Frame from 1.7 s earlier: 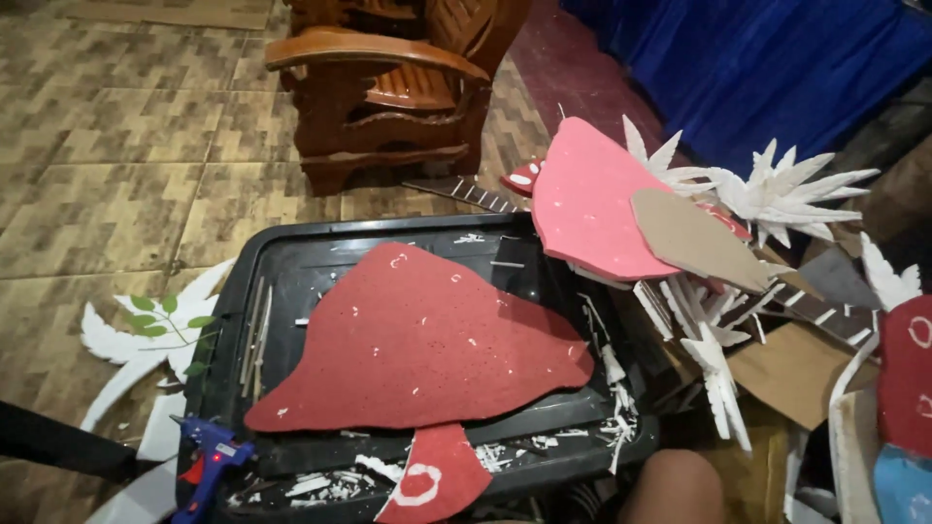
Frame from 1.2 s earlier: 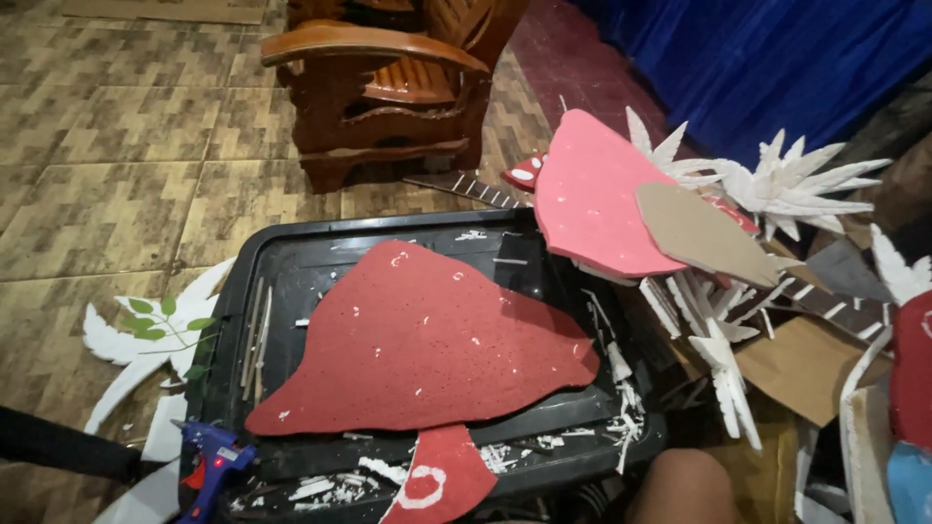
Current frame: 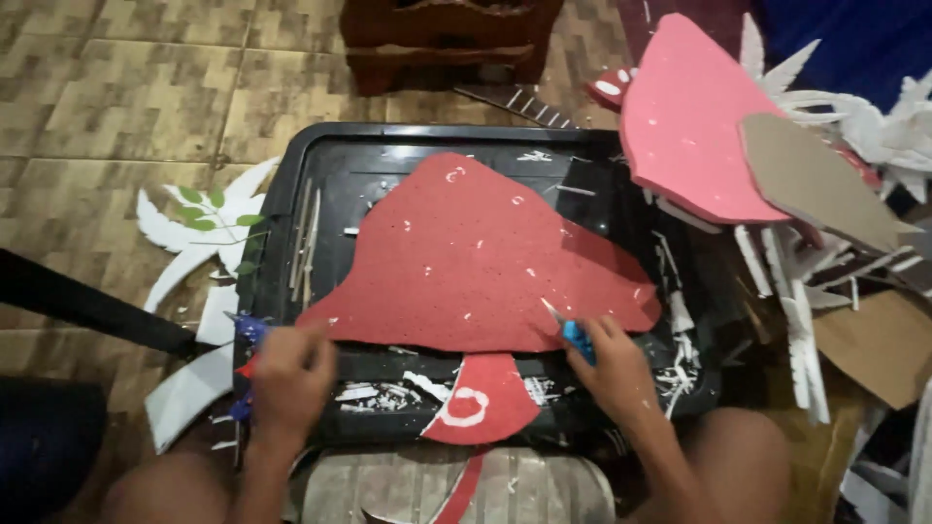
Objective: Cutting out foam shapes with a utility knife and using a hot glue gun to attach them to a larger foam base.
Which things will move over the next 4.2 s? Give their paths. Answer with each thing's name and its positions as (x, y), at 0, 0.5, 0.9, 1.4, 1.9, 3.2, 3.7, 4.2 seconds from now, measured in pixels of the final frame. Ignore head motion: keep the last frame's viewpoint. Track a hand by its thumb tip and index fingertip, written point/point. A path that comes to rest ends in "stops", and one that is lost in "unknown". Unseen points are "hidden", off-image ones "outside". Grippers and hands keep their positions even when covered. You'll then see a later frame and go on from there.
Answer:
blue hot glue gun: (252, 333) (269, 339) (266, 325) (324, 328) (427, 378) (446, 395) (438, 409) (432, 408)
light blue utility knife: (581, 342) (584, 325) (597, 319) (582, 347) (613, 382) stops
left hand: (318, 341)/(316, 330) (280, 354)/(242, 351) (283, 340)/(270, 333) (312, 355)/(323, 334) (409, 404)/(426, 389) (430, 424)/(434, 394) (422, 429)/(423, 417) (415, 424)/(418, 400)
right hand: (574, 350)/(583, 319) (571, 331)/(581, 308) (586, 321)/(599, 301) (580, 363)/(586, 339) (464, 423)/(460, 393) (465, 412)/(452, 390) (467, 429)/(463, 410) (466, 428)/(461, 404)

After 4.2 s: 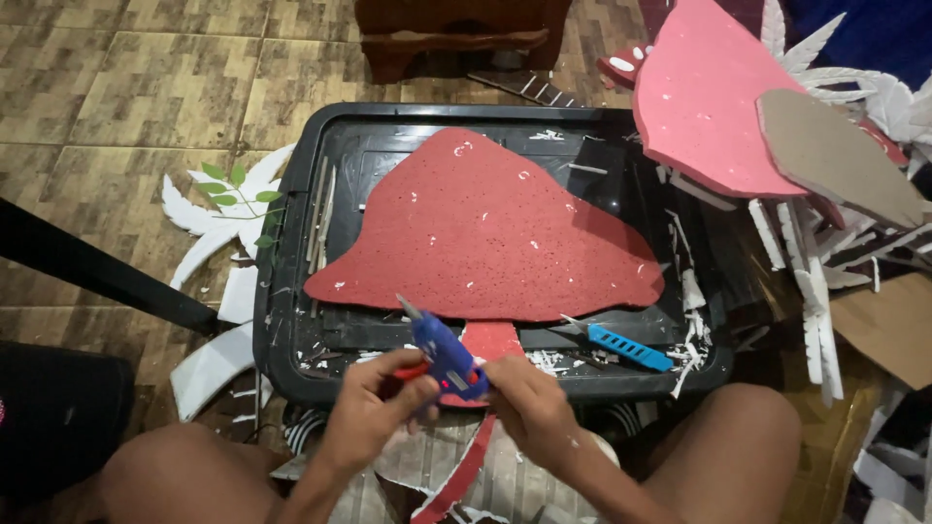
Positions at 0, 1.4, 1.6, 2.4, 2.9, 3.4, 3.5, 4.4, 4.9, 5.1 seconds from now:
blue hot glue gun: (447, 357) (631, 422) (614, 425) (568, 393) (573, 414) (576, 406) (579, 399) (550, 423) stops
red foam mushroom stem with white ring: (491, 344) (491, 344) (502, 367) (498, 396) (489, 421) (472, 426) (472, 426) (480, 407) stops
left hand: (431, 387)/(434, 366) (501, 369)/(445, 347) (496, 381)/(448, 356) (475, 408)/(474, 373) (476, 407)/(476, 372) (458, 403)/(458, 420) (460, 414)/(460, 431) (467, 427)/(473, 425) stops
right hand: (480, 391)/(476, 367) (633, 450)/(584, 437) (606, 442)/(584, 426) (563, 411)/(545, 416) (563, 433)/(549, 424) (568, 423)/(550, 417) (571, 419)/(553, 416) (545, 442)/(530, 437) (540, 445)/(531, 468) (539, 443)/(533, 467)

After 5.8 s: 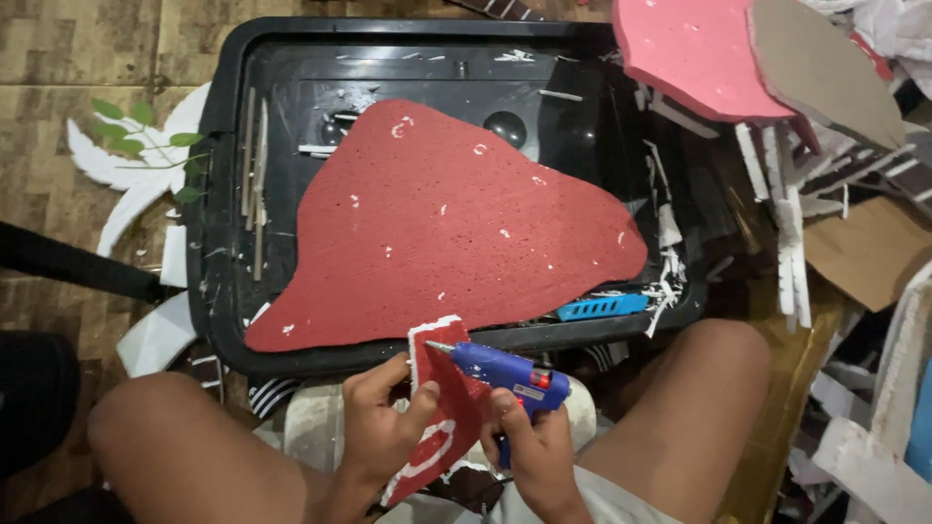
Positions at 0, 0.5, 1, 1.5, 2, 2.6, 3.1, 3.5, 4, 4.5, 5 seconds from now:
blue hot glue gun: (510, 376) (518, 368) (554, 374) (555, 381) (558, 374) (569, 367) (558, 380) (536, 388) (567, 384) (559, 371) (564, 317)
red foam mushroom stem with white ring: (441, 409) (438, 406) (414, 368) (459, 370) (468, 375) (470, 373) (466, 376) (462, 371) (455, 370) (453, 355) (461, 319)
left hand: (430, 391)/(437, 378) (420, 390)/(422, 373) (374, 356)/(392, 334) (433, 384)/(441, 328) (448, 394)/(451, 334) (441, 395)/(443, 334) (447, 401)/(448, 339) (445, 398)/(443, 340) (431, 395)/(430, 340) (423, 373)/(427, 320) (422, 333)/(436, 281)
right hand: (503, 398)/(493, 399) (511, 389)/(496, 391) (532, 397)/(523, 382) (538, 401)/(521, 391) (541, 401)/(528, 391) (552, 390)/(536, 396) (541, 405)/(531, 379) (500, 404)/(511, 401) (536, 400)/(538, 379) (540, 400)/(516, 353) (543, 340)/(526, 322)

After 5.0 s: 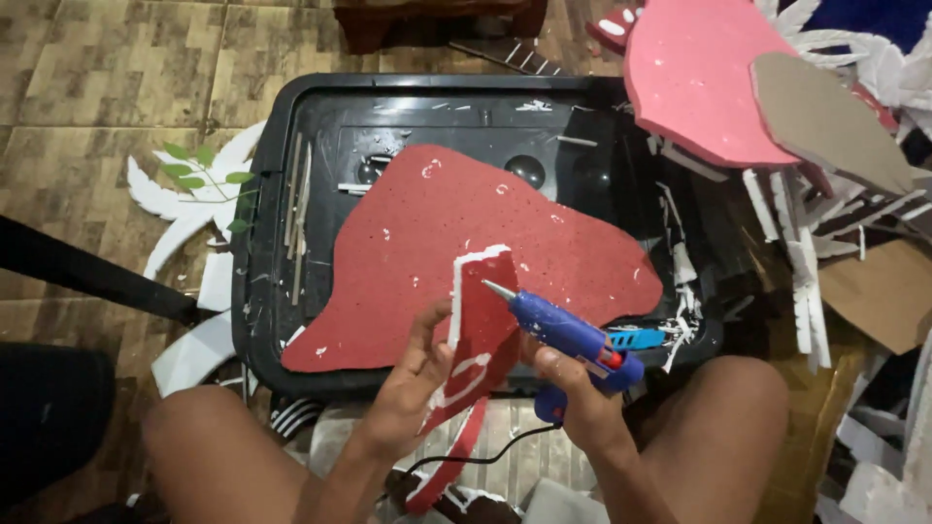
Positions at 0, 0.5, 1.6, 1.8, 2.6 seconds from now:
right hand: (553, 360)/(538, 343) (537, 366)/(530, 371) (545, 346)/(538, 343) (549, 361)/(536, 336) (571, 351)/(547, 366)

